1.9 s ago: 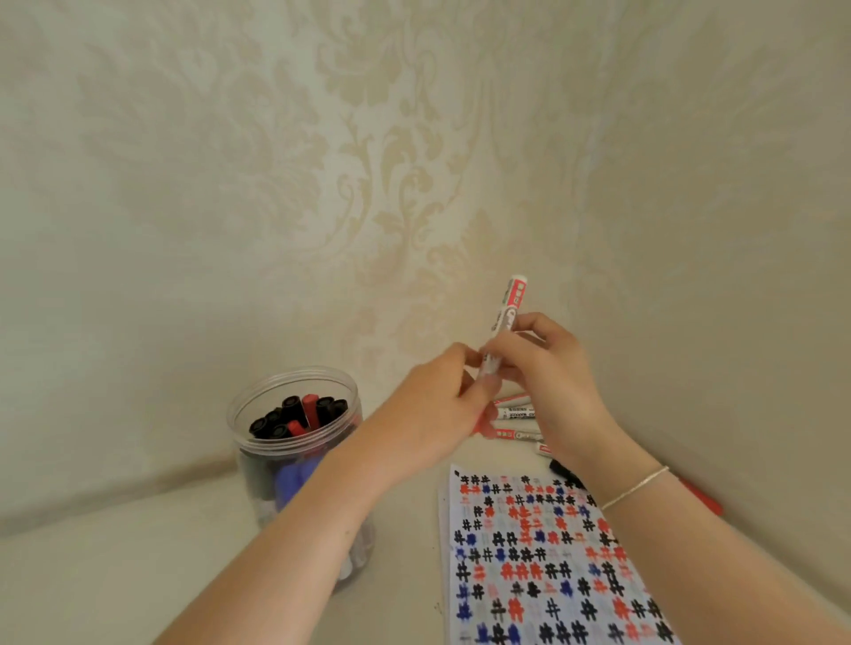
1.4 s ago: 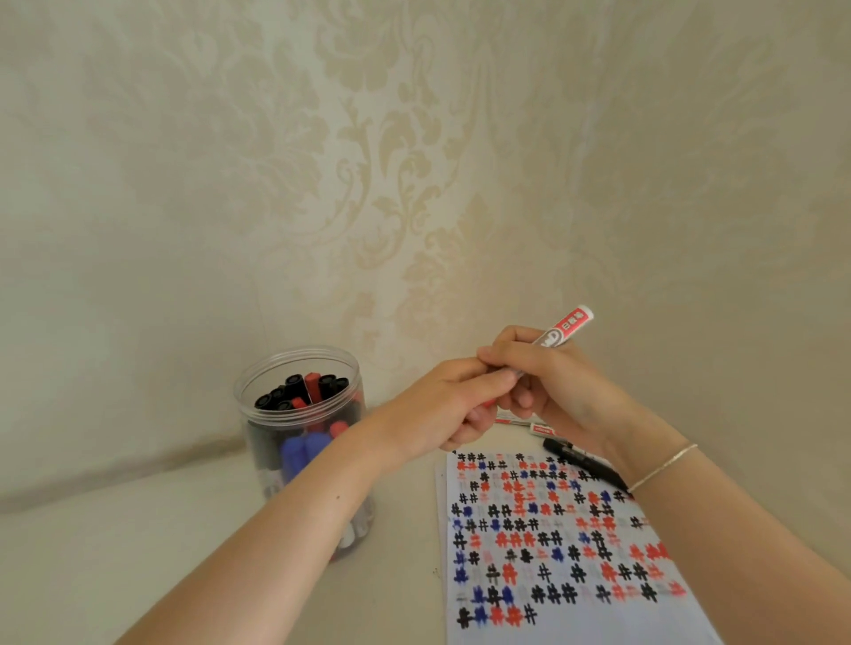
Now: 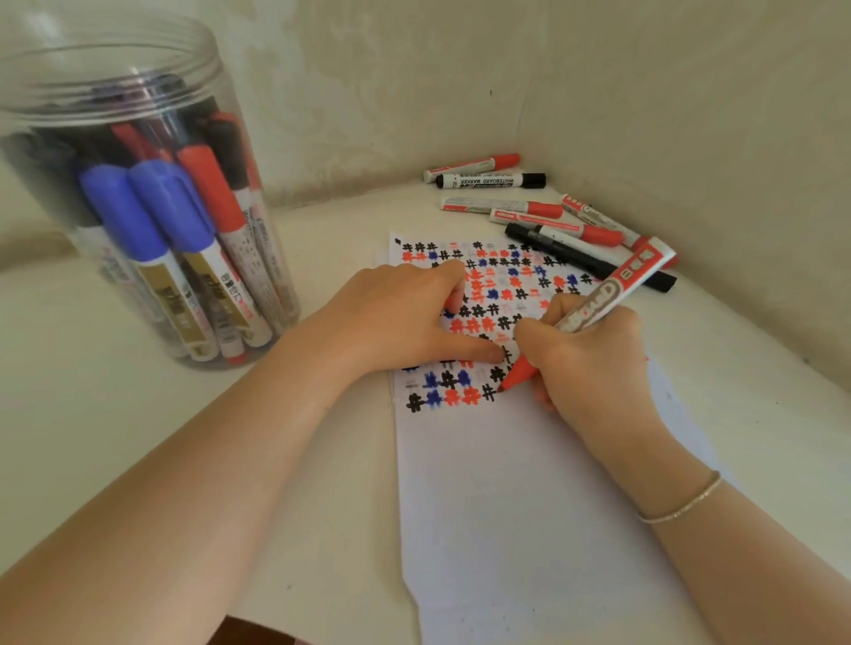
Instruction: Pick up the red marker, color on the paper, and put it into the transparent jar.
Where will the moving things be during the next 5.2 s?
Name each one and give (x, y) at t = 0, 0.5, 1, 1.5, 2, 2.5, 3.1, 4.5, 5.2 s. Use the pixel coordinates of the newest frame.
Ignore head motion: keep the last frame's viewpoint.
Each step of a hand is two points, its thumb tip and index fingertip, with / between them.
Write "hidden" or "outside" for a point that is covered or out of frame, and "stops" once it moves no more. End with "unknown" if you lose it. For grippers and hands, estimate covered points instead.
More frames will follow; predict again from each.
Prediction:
red-capped white marker: (589, 311) (586, 308) (577, 311) (616, 311) (568, 313) (550, 304) (512, 113) (128, 6) (262, 131)
transparent jar of markers: (165, 203) (165, 203) (165, 203) (165, 203) (165, 203) (165, 203) (165, 203) (165, 203) (185, 216)
left hand: (509, 353)/(451, 308) (506, 351)/(446, 310) (505, 351)/(445, 308) (476, 312)/(495, 276) (501, 336)/(512, 304) (495, 295)/(498, 300) (497, 64)/(458, 36) outside (279, 105)/(248, 83)
right hand: (523, 332)/(535, 351) (521, 330)/(542, 351) (522, 326)/(549, 345) (580, 272)/(574, 289) (566, 270)/(527, 299) (584, 252)/(597, 284) (560, 121)/(560, 169) (221, 16)/(170, 47) (256, 53)/(179, 25)

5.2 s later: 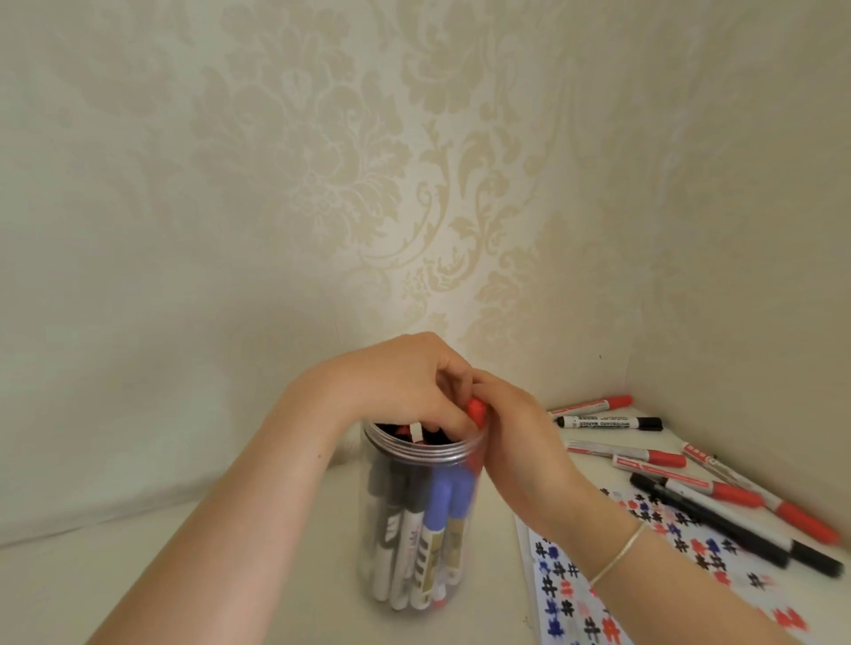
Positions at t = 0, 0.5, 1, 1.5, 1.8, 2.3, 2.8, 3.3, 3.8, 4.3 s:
red-capped white marker: (472, 452) (527, 411) (529, 413) (532, 437) (532, 435) hidden hidden hidden hidden hidden
red-capped white marker: (687, 481) (687, 481) (687, 481) (687, 481) (687, 481) (691, 482) (666, 388) (713, 423) (779, 526) (748, 598)
transparent jar of markers: (422, 503) (493, 450) stops
left hand: (481, 434)/(465, 421) (526, 388)/(527, 388) (518, 371)/(518, 365) (517, 384)/(509, 390) (522, 390)/(527, 384) (591, 318)/(603, 319) (669, 420)/(641, 390) (705, 436)/(717, 434) (640, 501)/(619, 513) (679, 630)/(622, 583)
right hand: (464, 394)/(429, 386) (519, 356)/(490, 335) (521, 373)/(485, 337) (534, 394)/(503, 390) (518, 362)/(510, 381) (611, 452)/(600, 440) (651, 356)/(664, 369) (659, 410)/(686, 424) (691, 505)/(700, 503) (673, 596)/(711, 627)

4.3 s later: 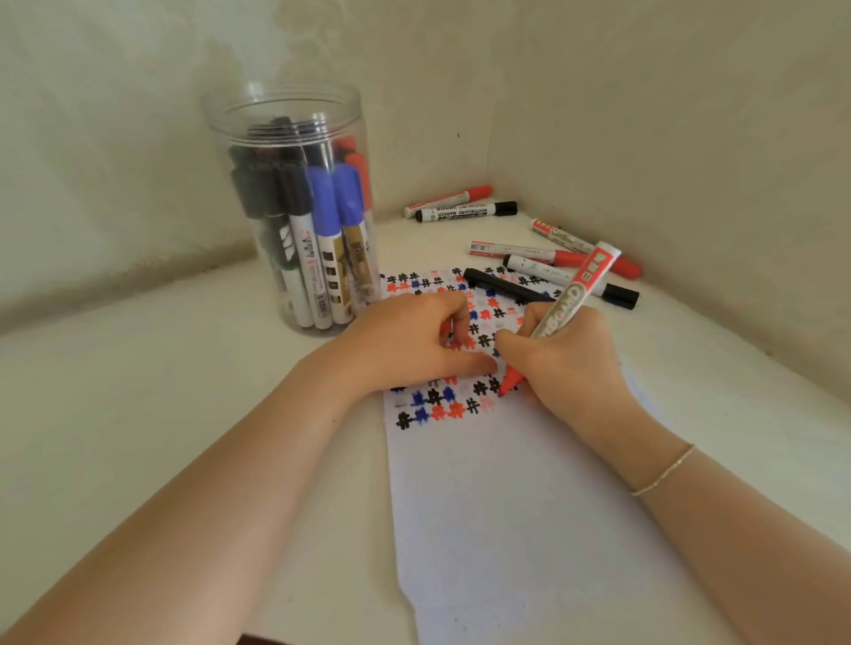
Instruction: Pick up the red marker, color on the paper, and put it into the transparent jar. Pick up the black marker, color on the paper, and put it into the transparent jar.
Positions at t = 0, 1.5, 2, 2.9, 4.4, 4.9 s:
red-capped white marker: (561, 317) (615, 305) (571, 310) (508, 301) outside (290, 80)
all-black marker: (516, 293) (516, 293) (516, 293) (516, 293) (403, 142) (397, 162)
left hand: (504, 361)/(461, 338) (455, 305)/(469, 304) (482, 333)/(480, 309) (491, 286)/(474, 316) outside (334, 78)/(319, 85)
right hand: (503, 337)/(529, 350) (521, 286)/(550, 311) (540, 283)/(552, 298) (547, 270)/(544, 303) (335, 102)/(329, 94) (332, 55)/(351, 97)

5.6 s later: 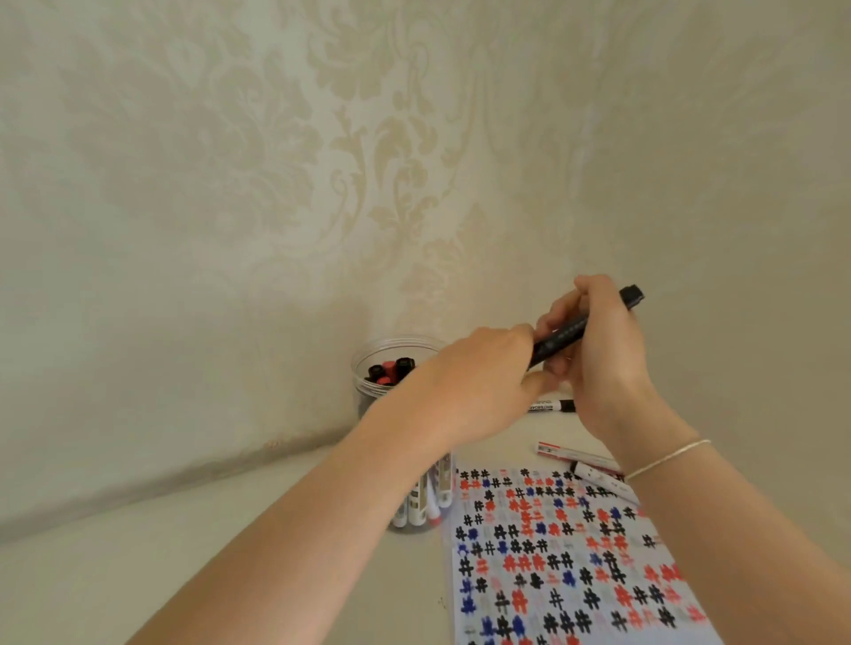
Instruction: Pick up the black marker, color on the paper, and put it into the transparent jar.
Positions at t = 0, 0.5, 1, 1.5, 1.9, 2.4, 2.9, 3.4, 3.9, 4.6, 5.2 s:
all-black marker: (565, 336) (619, 373) (684, 553) (649, 563) (644, 567) (642, 563) (640, 563) (668, 550) (622, 560) (588, 543) (599, 507)
left hand: (558, 368)/(531, 365) (586, 408)/(553, 385) (539, 507)/(531, 515) (566, 538)/(527, 528) (567, 545)/(526, 525) (568, 544)/(526, 525) (568, 544)/(527, 527) (553, 542)/(561, 503) (574, 571)/(571, 542) (553, 507)/(549, 528) (557, 478)/(547, 476)
right hand: (573, 280)/(561, 318) (577, 343)/(603, 368) (607, 514)/(637, 558) (586, 565)/(608, 592) (581, 570)/(606, 597) (583, 568)/(611, 594) (585, 571)/(609, 591) (645, 513)/(637, 520) (607, 529)/(623, 553) (614, 513)/(607, 552) (611, 476)/(623, 517)

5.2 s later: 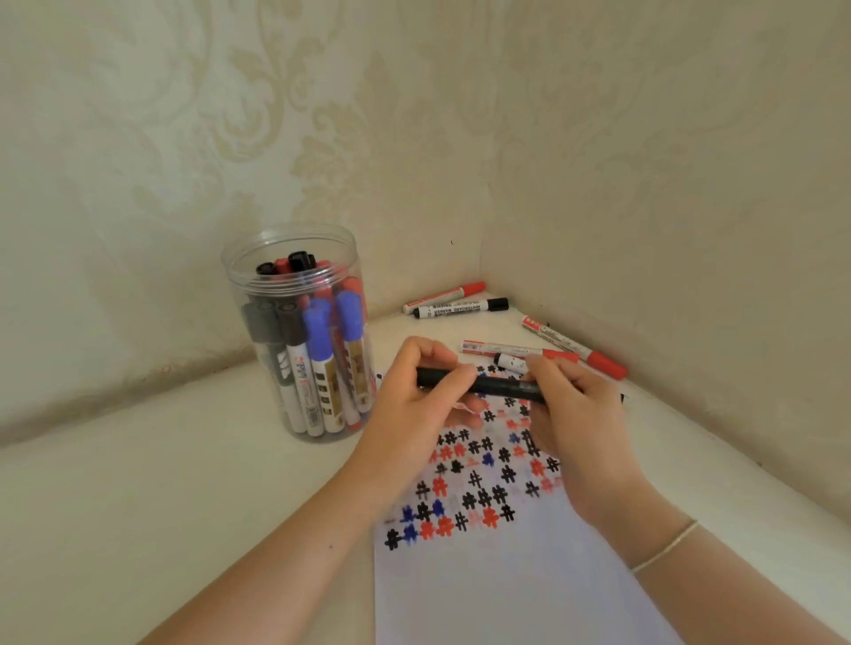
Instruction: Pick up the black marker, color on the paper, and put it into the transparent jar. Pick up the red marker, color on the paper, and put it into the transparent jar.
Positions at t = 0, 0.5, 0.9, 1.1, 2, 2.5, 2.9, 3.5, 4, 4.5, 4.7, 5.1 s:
all-black marker: (515, 388) (279, 152) (341, 283) (350, 346) (337, 347) (330, 348) stops
red-capped white marker: (519, 351) (519, 351) (519, 351) (519, 351) (475, 239) (492, 261) (517, 285) (580, 320) (592, 426) (577, 429) (571, 429) (569, 432)
left hand: (473, 365)/(462, 365) (238, 51)/(230, 16) (340, 226)/(333, 202) (342, 248)/(344, 276) (457, 233)/(442, 196) (483, 282)/(493, 307) (505, 295)/(502, 343) (482, 344)/(490, 388) (490, 395)/(453, 423) (495, 417)/(447, 432) stops
right hand: (528, 358)/(537, 395) (348, 216)/(334, 217) (344, 245)/(324, 253) (344, 225)/(317, 242) (489, 203)/(491, 203) (444, 266)/(477, 270) (467, 284)/(476, 301) (535, 302)/(522, 325) (515, 412)/(537, 439) (523, 443)/(536, 462) (520, 445)/(538, 464) (518, 446)/(542, 467)

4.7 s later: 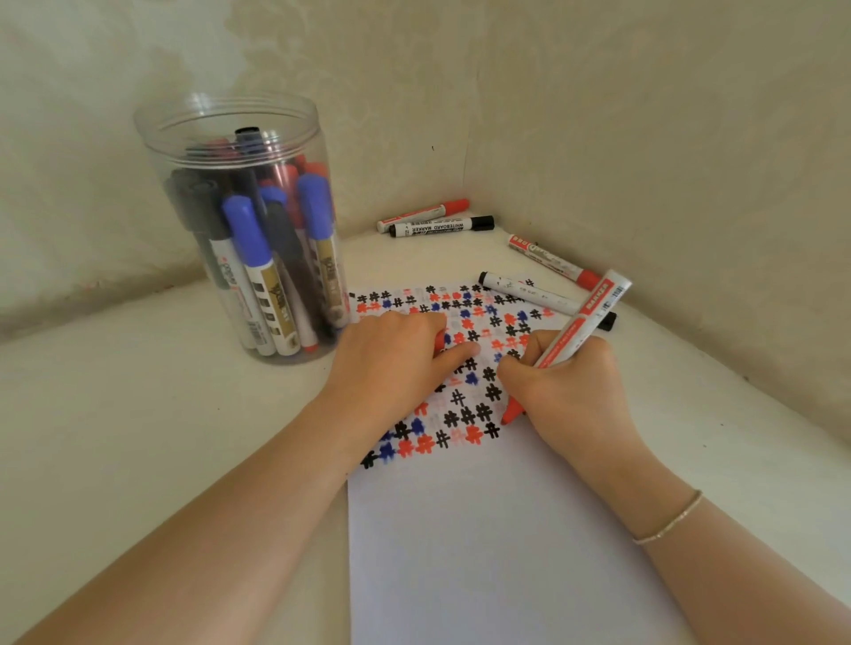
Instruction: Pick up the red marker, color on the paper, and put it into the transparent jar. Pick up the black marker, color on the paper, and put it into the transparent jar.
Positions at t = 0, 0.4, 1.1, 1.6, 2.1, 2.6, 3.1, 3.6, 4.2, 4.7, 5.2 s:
red-capped white marker: (568, 344) (566, 347) (563, 349) (612, 331) (602, 339) (557, 345) (508, 343) (497, 340) hidden outside outside
black-capped white marker: (545, 299) (545, 299) (545, 299) (545, 299) (545, 299) (545, 299) (545, 299) (545, 299) (543, 296) (542, 293) (400, 104)
left hand: (484, 337)/(428, 354) (485, 337)/(429, 352) (484, 336)/(428, 352) (485, 335)/(433, 350) (495, 351)/(501, 333) (518, 367)/(533, 342) (473, 307)/(479, 357) (477, 297)/(488, 338) outside outside outside
right hand: (510, 365)/(528, 385) (507, 366)/(533, 387) (506, 366)/(530, 387) (517, 323)/(543, 356) (570, 306)/(578, 324) (528, 312)/(542, 336) (535, 302)/(526, 336) (533, 305)/(546, 341) (389, 88)/(395, 99) (481, 278)/(464, 261) (313, 66)/(289, 45)

